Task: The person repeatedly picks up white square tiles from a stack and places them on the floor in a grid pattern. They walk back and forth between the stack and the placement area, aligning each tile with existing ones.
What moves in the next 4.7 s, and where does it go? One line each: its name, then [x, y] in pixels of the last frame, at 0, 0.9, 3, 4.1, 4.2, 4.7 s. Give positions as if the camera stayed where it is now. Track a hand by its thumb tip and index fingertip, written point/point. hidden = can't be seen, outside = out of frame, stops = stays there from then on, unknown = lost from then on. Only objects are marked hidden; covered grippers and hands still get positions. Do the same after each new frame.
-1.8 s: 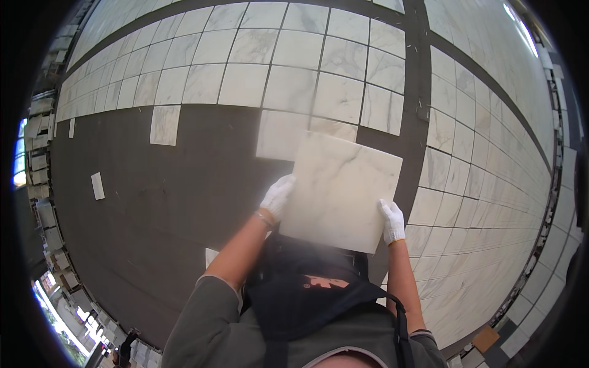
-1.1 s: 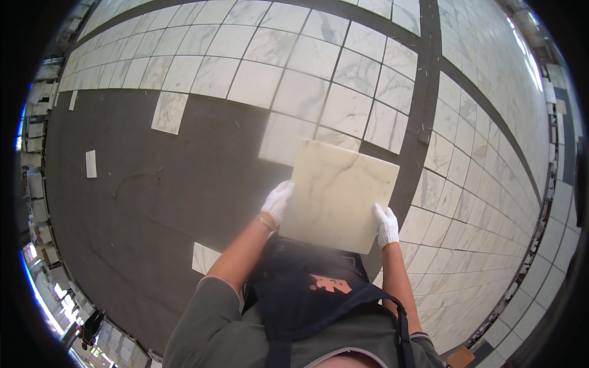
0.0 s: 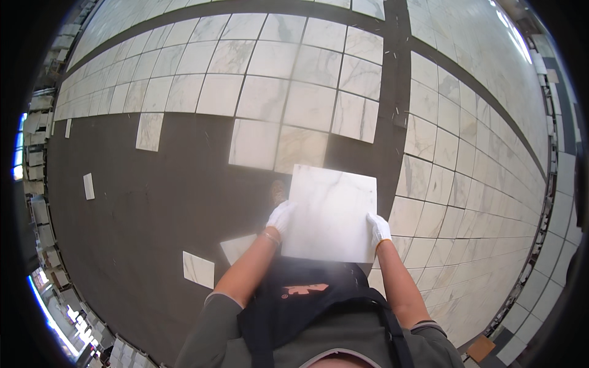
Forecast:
white marble tile with thin grey veins: [330, 213] [332, 194] [357, 169] [348, 169] [346, 166] [343, 162]
left hand: [297, 204]/[298, 203] [289, 187]/[295, 188] [355, 193]/[353, 188] [327, 170]/[325, 170] [326, 164]/[323, 166] [324, 162]/[320, 164]
right hand: [368, 214]/[367, 215] [377, 188]/[375, 190] [396, 195]/[394, 199] [370, 179]/[368, 178] [365, 176]/[363, 175] [359, 177]/[360, 173]

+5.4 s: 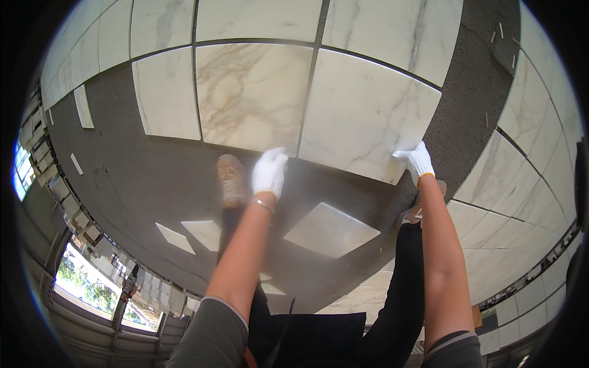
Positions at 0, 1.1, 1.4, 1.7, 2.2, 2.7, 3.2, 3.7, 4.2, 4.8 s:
left hand: [286, 153]/[285, 147] [311, 157]/[297, 144] [311, 157]/[299, 145] [285, 178]/[277, 167] [224, 222]/[221, 210] [223, 283]/[216, 274] [207, 281]/[202, 272] [152, 280]/[147, 268] [100, 213]/[105, 199] [160, 137]/[159, 128]
right hand: [395, 153]/[407, 142] [402, 161]/[415, 160] [401, 155]/[416, 154] [384, 206]/[393, 200] [353, 234]/[363, 225] [296, 286]/[314, 269] [362, 352]/[375, 348] [258, 354]/[274, 337] [251, 269]/[277, 248] [210, 125]/[230, 113]

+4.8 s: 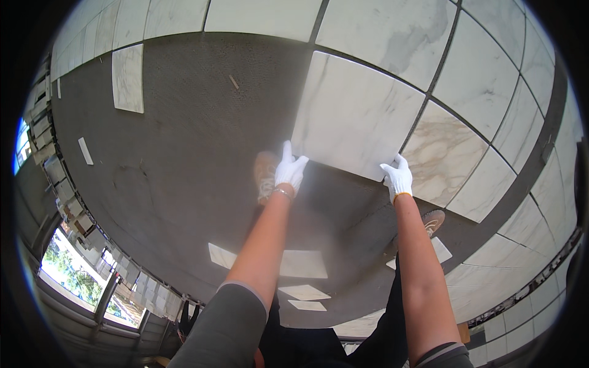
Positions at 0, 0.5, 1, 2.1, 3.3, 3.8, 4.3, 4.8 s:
left hand: [304, 160]/[286, 145] [299, 150]/[289, 139] [296, 148]/[289, 138] [372, 179]/[363, 162] [394, 179]/[376, 158] [380, 174]/[370, 158] [386, 220]/[379, 208] [365, 280]/[359, 266]
right hand: [381, 165]/[392, 156] [382, 169]/[392, 156] [378, 169]/[389, 155] [433, 209]/[443, 198] [437, 202]/[444, 190] [447, 210]/[451, 200] [443, 222]/[443, 217] [394, 305]/[389, 293]

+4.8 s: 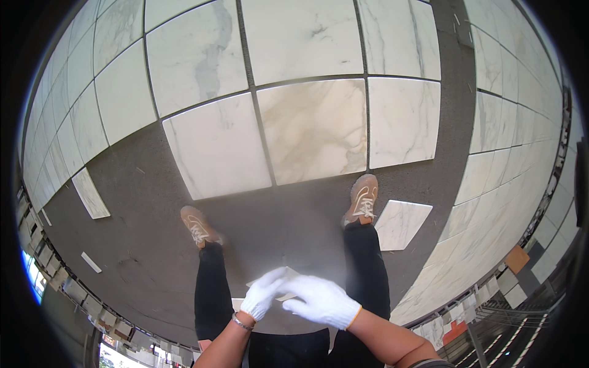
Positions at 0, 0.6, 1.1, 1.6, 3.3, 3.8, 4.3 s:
left hand: [286, 280]/[285, 268] [255, 280]/[262, 266] [181, 322]/[184, 309] [190, 353]/[188, 348] outside outside/[237, 364] [227, 361]/[227, 355]
right hand: [289, 299]/[285, 288] [310, 279]/[314, 270] [288, 313]/[290, 297] outside/[264, 354] [149, 320]/[143, 311] [126, 335]/[124, 330] [162, 354]/[163, 351]

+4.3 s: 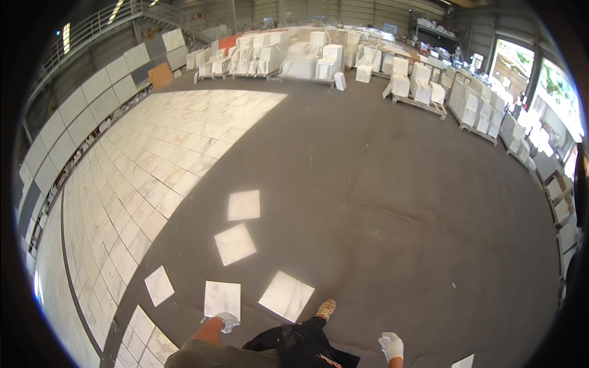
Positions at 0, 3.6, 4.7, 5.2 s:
left hand: [228, 329]/[233, 327] [284, 89]/[283, 91] [284, 70]/[284, 71] [283, 64]/[283, 66]
right hand: [380, 341]/[382, 337] [326, 66]/[326, 68] [322, 60]/[322, 62] [309, 64]/[309, 66]

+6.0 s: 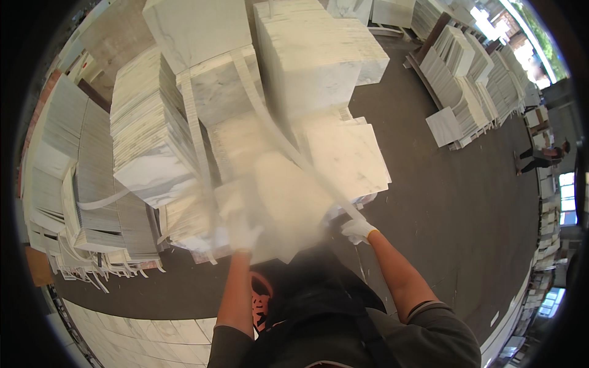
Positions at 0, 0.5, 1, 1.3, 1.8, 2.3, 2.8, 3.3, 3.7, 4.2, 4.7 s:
bunch of white marble tiles: [279, 204] [275, 210] [275, 211] [273, 213] [274, 209] [276, 208] [275, 213] [270, 231] [202, 280] [197, 291] [202, 306]
left hand: [261, 229]/[243, 209] [268, 235]/[237, 210] [265, 239]/[236, 214] [263, 240]/[235, 215] [268, 237]/[238, 214] [266, 233]/[240, 211] [250, 240]/[242, 238] [220, 244]/[231, 242] [145, 291]/[157, 279] [156, 288]/[164, 288] [163, 294]/[174, 293]
right hand: [342, 232]/[337, 223] [369, 212]/[370, 212] [353, 211]/[352, 207] [349, 205]/[347, 197] [358, 198]/[354, 197] [320, 196]/[325, 186] [321, 192]/[329, 188] [317, 231]/[318, 227] [236, 308]/[242, 299] [225, 313]/[235, 315] [243, 323]/[241, 315]

